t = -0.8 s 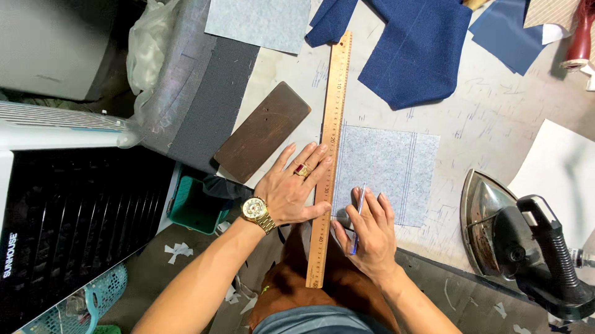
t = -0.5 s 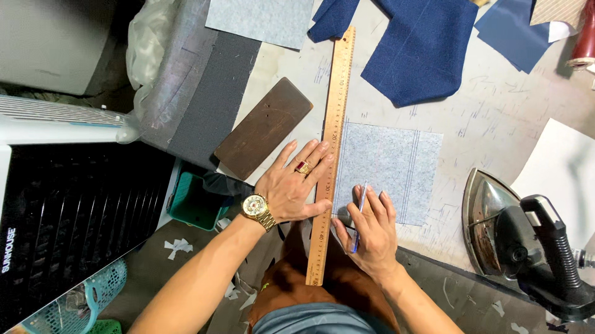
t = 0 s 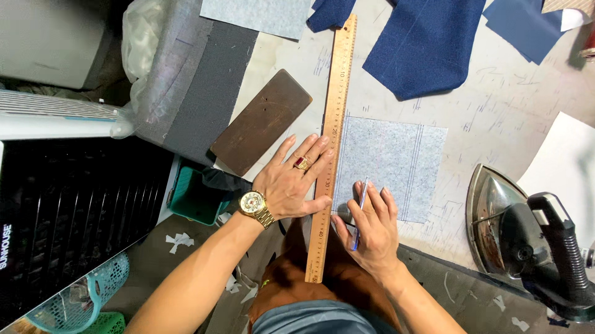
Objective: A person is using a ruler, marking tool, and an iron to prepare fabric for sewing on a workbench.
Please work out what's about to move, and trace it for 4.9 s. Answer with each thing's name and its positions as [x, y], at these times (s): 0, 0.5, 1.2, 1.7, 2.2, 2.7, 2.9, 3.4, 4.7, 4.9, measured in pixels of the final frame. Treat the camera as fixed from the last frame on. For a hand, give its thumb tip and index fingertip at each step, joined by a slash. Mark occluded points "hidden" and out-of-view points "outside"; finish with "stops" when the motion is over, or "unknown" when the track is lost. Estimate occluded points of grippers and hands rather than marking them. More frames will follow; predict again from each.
wooden ruler: [330, 148] [331, 144] [331, 144] [331, 145] [329, 146] [330, 149] [330, 151] [328, 157] [295, 161] [295, 161]
blue pen: [360, 215] [359, 216] [360, 215] [393, 159] [364, 253] [384, 104] [377, 125] [383, 93] [521, 182] [452, 176]
light grey fabric square with ruled lines: [390, 169] [390, 169] [390, 169] [390, 169] [390, 169] [390, 169] [390, 169] [390, 169] [414, 171] [373, 150]
left hand: [331, 200]/[332, 151] [333, 201]/[332, 152] [331, 198]/[331, 150] [330, 200]/[331, 152] [329, 197]/[330, 152] [329, 199]/[332, 151] [329, 199]/[331, 151] [328, 201]/[330, 154] [335, 136]/[335, 128] [329, 109]/[330, 100]
right hand: [331, 215]/[347, 203] [334, 217]/[347, 203] [333, 215]/[348, 203] [380, 152]/[375, 138] [342, 248]/[345, 247] [368, 98]/[363, 113] [364, 121]/[360, 112] [363, 95]/[359, 117] [492, 166]/[504, 169] [437, 169]/[441, 161]

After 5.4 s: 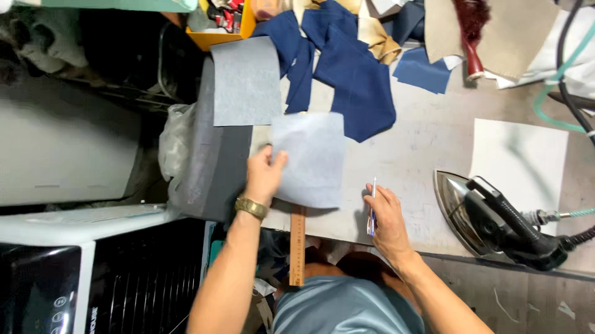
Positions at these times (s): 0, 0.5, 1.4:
blue pen: [373, 207] [359, 188] [358, 173]
light grey fabric square with ruled lines: [310, 160] [246, 134] [133, 189]
left hand: [286, 152]/[285, 154] [218, 124]/[204, 136] [93, 209]/[104, 218]
right hand: [369, 208]/[365, 200] [362, 192]/[352, 182] [337, 184]/[333, 177]

